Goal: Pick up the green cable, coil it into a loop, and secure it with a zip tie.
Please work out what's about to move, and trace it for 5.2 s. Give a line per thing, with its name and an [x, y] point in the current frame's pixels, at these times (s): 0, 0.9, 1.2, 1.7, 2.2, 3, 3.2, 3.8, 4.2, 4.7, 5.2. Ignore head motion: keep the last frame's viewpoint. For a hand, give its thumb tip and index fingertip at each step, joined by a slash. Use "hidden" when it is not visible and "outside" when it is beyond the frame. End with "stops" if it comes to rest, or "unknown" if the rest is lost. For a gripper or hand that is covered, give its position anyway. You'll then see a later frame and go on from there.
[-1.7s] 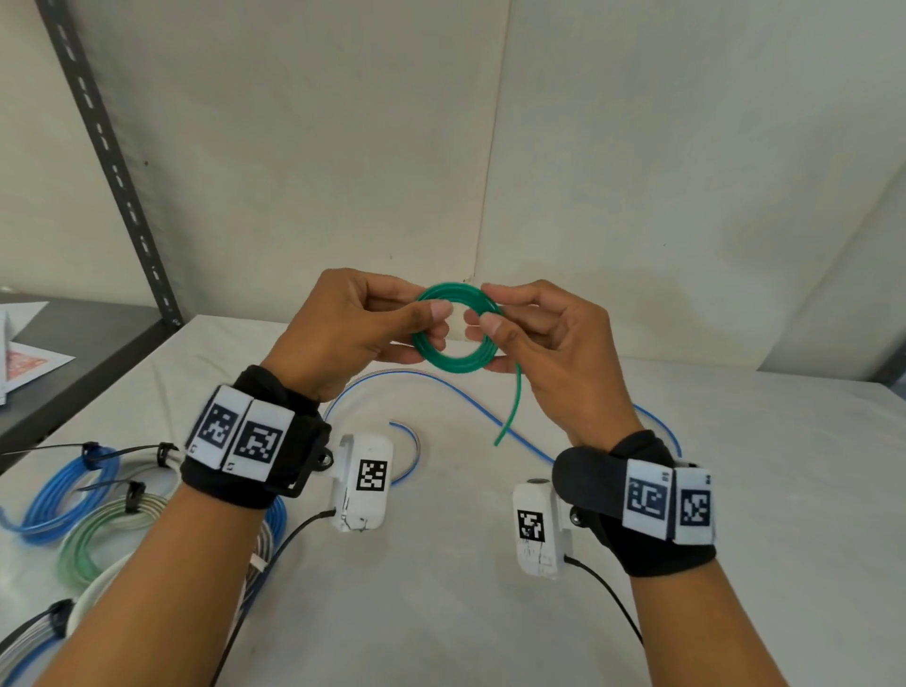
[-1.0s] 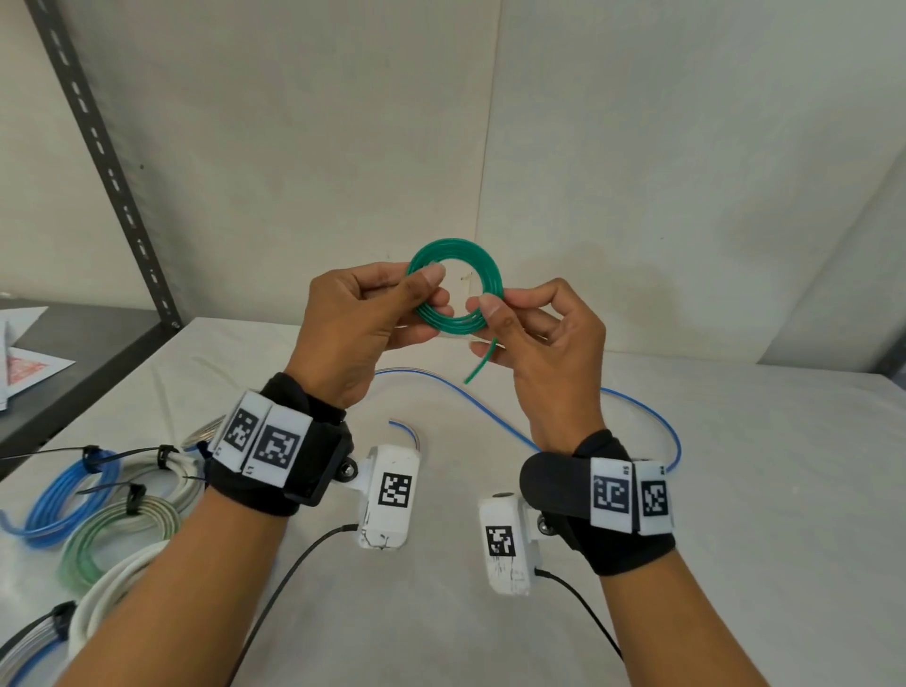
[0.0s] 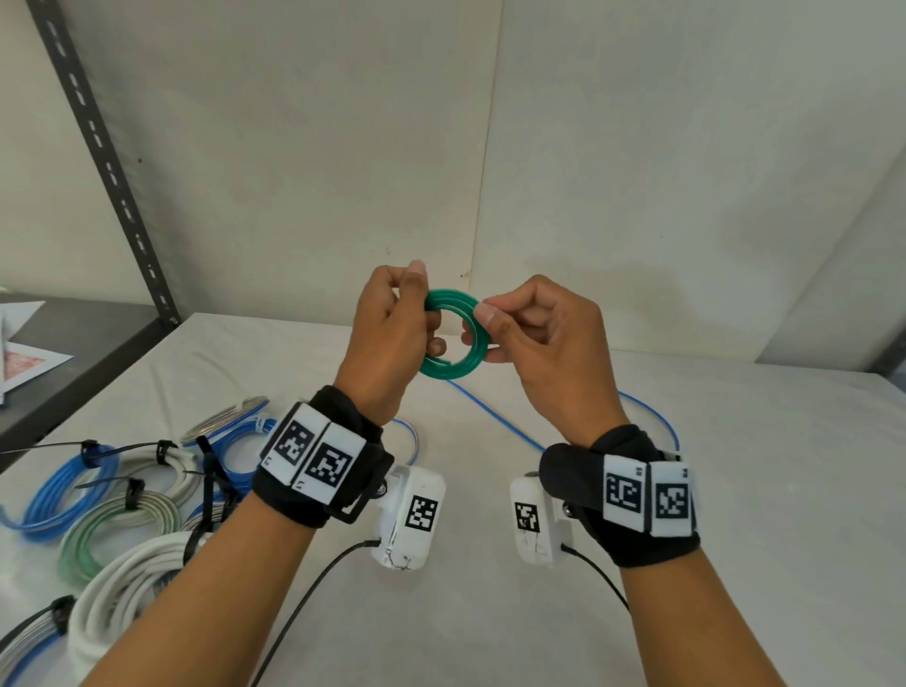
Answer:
green cable: [450, 334] [456, 355] [442, 330] [450, 357] [570, 426] [693, 557] [637, 487] [393, 340] [412, 358] [428, 336] [424, 333]
black zip tie: hidden hidden hidden hidden outside outside [874, 478] [452, 364] [435, 340] [439, 345] [421, 295]
left hand: [414, 261]/[419, 291] [443, 292]/[447, 308] [413, 269]/[421, 281] [446, 291]/[452, 312] [564, 377]/[556, 386] [685, 489]/[688, 500] [616, 430]/[615, 436] [365, 294]/[358, 303] [393, 311]/[394, 308] [413, 288]/[438, 290] [397, 284]/[421, 275]
right hand: [487, 311]/[486, 311] [478, 322]/[468, 309] [459, 315]/[466, 301] [472, 345]/[470, 318] [604, 395]/[594, 390] outside [808, 470]/[801, 456] [465, 336]/[454, 353] [461, 327]/[449, 333] [457, 324]/[447, 333] [456, 315]/[454, 317]

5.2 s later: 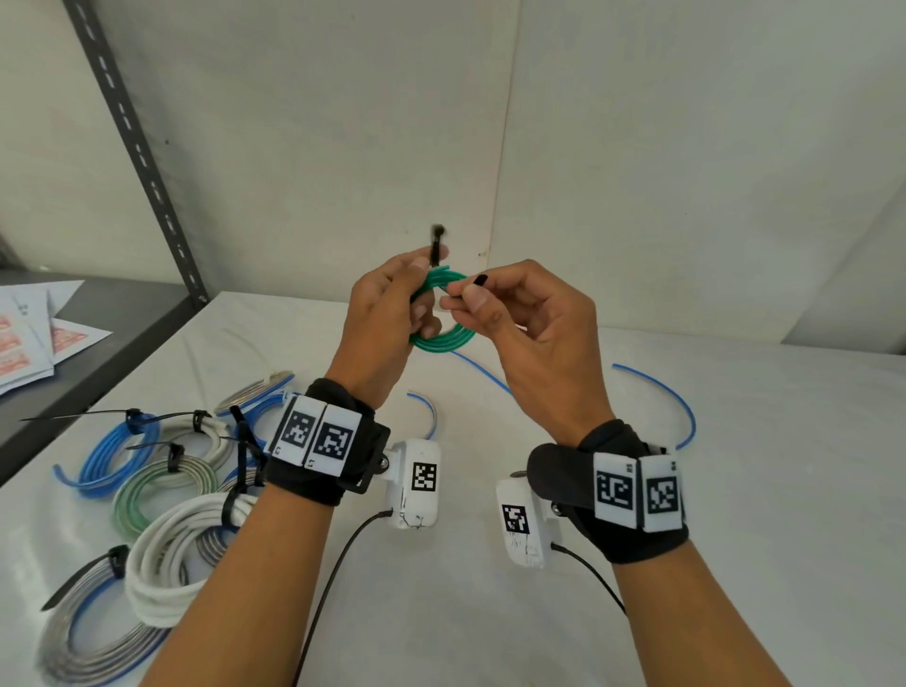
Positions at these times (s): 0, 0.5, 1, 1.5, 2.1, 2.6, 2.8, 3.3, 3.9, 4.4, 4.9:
green cable: [443, 310] [454, 312] [455, 315] [475, 312] [501, 362] [516, 390] [510, 401] [514, 404] [471, 344] [438, 312] [152, 368]
black zip tie: [442, 269] [475, 300] [474, 305] [500, 305] [539, 321] [549, 327] [548, 331] [548, 337] [466, 305] [445, 268] [98, 320]
left hand: [417, 262]/[440, 253] [458, 267]/[477, 279] [465, 263]/[482, 277] [481, 279]/[491, 291] [517, 315]/[512, 342] [546, 336]/[514, 365] [536, 351]/[510, 375] [537, 361]/[513, 380] [466, 286]/[467, 315] [407, 314]/[418, 302] [164, 343]/[201, 353]
right hand: [474, 292]/[472, 294] [495, 290]/[487, 283] [490, 300]/[488, 305] [515, 289]/[507, 286] [551, 286]/[552, 287] [561, 287]/[562, 298] [563, 290]/[563, 295] [561, 298]/[561, 297] [484, 325]/[477, 321] [465, 319]/[457, 301] [170, 401]/[175, 374]

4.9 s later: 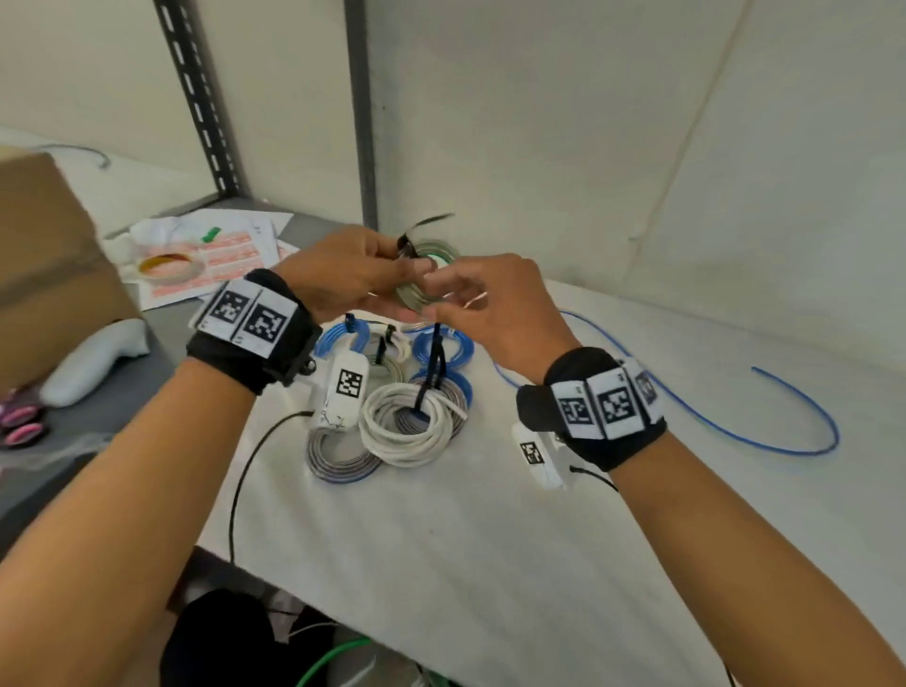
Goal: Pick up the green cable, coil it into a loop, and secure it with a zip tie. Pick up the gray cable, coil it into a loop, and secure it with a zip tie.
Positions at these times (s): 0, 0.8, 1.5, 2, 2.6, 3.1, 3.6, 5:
green cable: [429, 276] [400, 348] stops
gray-blue cable: [637, 363] [637, 363] [609, 338] [685, 248] [678, 290] [674, 292] [681, 250] [666, 311]
black zip tie: [411, 237] [411, 312] [419, 310] stops
left hand: [431, 261]/[438, 275] [396, 331]/[387, 329] [586, 318]/[576, 310] [650, 272]/[645, 262] [603, 239]/[612, 256] [627, 269]/[632, 266] [626, 225]/[629, 204] [662, 296]/[665, 290]
right hand: [428, 303]/[430, 286] [437, 343]/[434, 343] [636, 370]/[650, 358] [739, 261]/[735, 256] [753, 278]/[732, 303] [741, 294]/[753, 283] [733, 279]/[756, 251] [742, 260]/[741, 262]

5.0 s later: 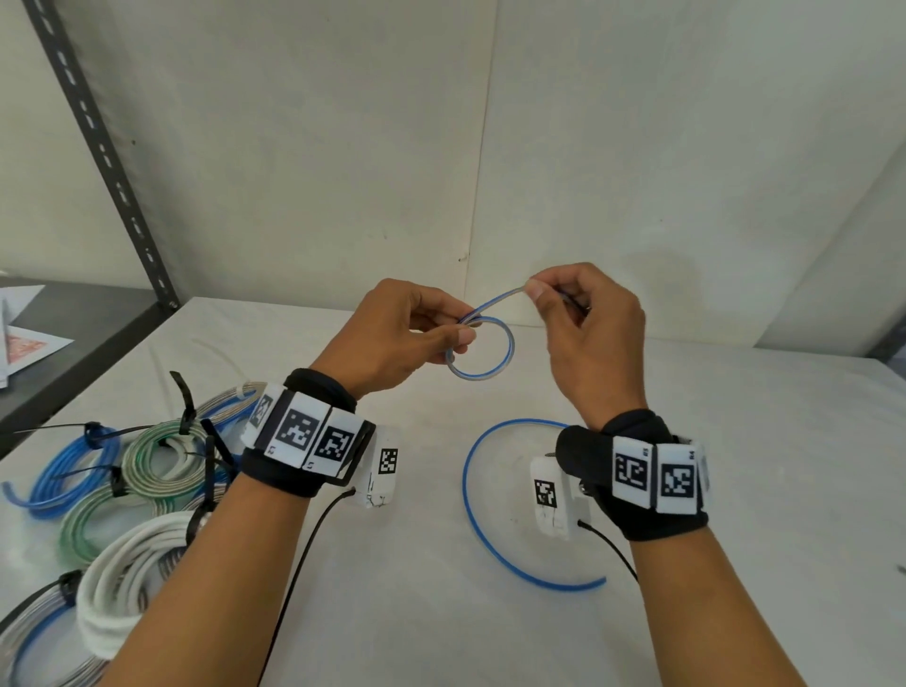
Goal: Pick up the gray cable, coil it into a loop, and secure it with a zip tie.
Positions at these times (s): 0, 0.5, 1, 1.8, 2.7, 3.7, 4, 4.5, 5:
gray-blue cable: [481, 344] [450, 285] [481, 329] [453, 284] [472, 298] [466, 325] [466, 359] [463, 256] [462, 350]
left hand: [468, 332]/[472, 324] [419, 266]/[426, 261] [448, 275]/[463, 291] [413, 235]/[424, 265] [473, 293]/[468, 269] [471, 306]/[465, 279] [468, 342]/[468, 336] [432, 243]/[438, 242] [463, 329]/[462, 326]
right hand: [534, 281]/[534, 283] [503, 293]/[506, 308] [500, 308]/[506, 306] [484, 296]/[491, 279] [501, 304]/[508, 285] [497, 314]/[497, 297] [482, 331]/[468, 325] [495, 283]/[509, 250] [488, 324]/[468, 308]

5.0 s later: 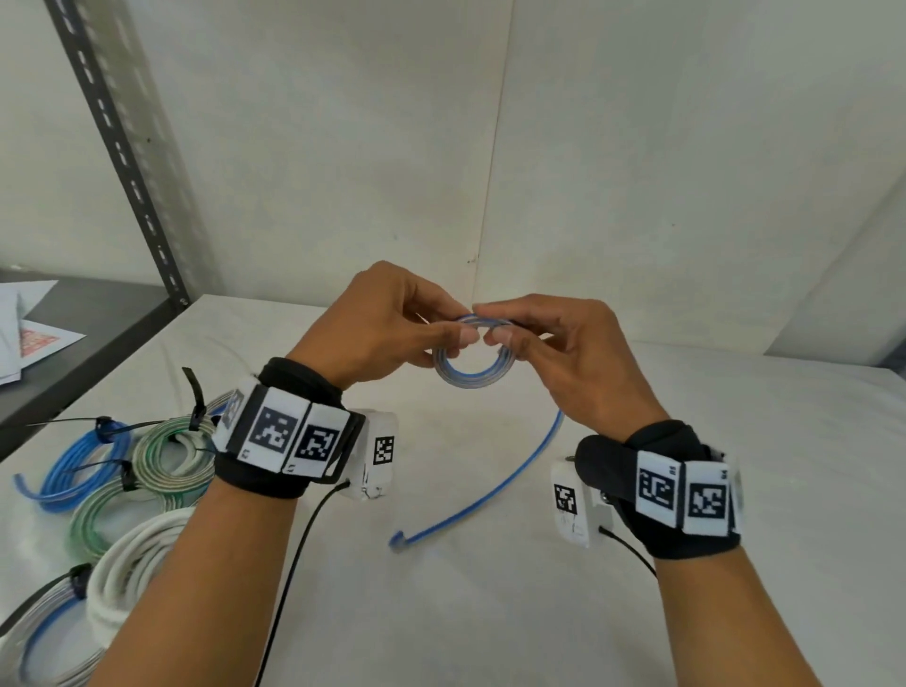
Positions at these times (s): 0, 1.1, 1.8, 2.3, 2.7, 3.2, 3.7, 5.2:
gray-blue cable: [473, 351] [483, 354] [494, 317] [478, 286] [490, 284] [488, 358] [484, 274] [457, 276]
left hand: [474, 329]/[473, 327] [478, 330]/[476, 329] [483, 296]/[475, 272] [453, 272]/[458, 275] [472, 279]/[469, 262] [477, 338]/[477, 343] [450, 261]/[457, 263] [436, 261]/[437, 268]
right hand: [500, 326]/[480, 309] [512, 323]/[497, 309] [528, 300]/[526, 278] [537, 290]/[536, 282] [525, 296]/[536, 278] [512, 330]/[498, 317] [525, 286]/[531, 261] [508, 297]/[510, 280]

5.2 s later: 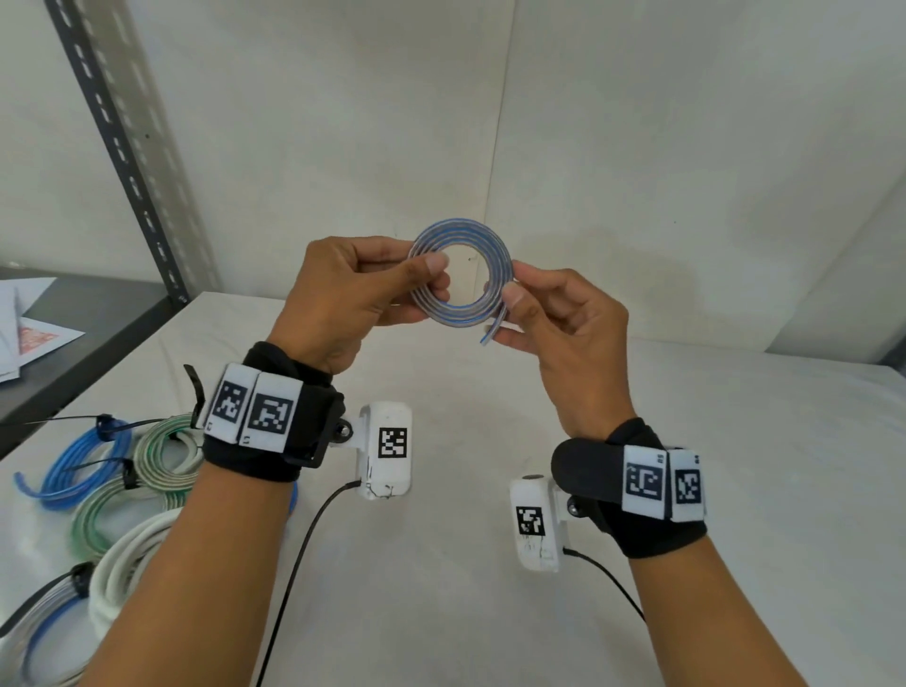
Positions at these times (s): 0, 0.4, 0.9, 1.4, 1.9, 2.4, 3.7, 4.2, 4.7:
gray-blue cable: [460, 273] [487, 272] [471, 335] [489, 314] [518, 306] [729, 482] [600, 444] [472, 369] [450, 349]
black zip tie: hidden hidden hidden hidden outside hidden [661, 504] [496, 352] [476, 330]
left hand: [440, 257]/[440, 265] [460, 263]/[464, 269] [466, 334]/[467, 319] [474, 304]/[474, 307] [507, 290]/[509, 308] [742, 402]/[738, 460] [614, 381]/[608, 415] [473, 321]/[492, 328] [450, 302]/[471, 306]
right hand: [511, 295]/[513, 277] [523, 289]/[537, 271] [505, 321]/[497, 290] [532, 288]/[534, 282] [557, 301]/[567, 293] [769, 457]/[776, 444] [638, 462]/[625, 462] [508, 362]/[507, 361] [485, 310]/[467, 333]

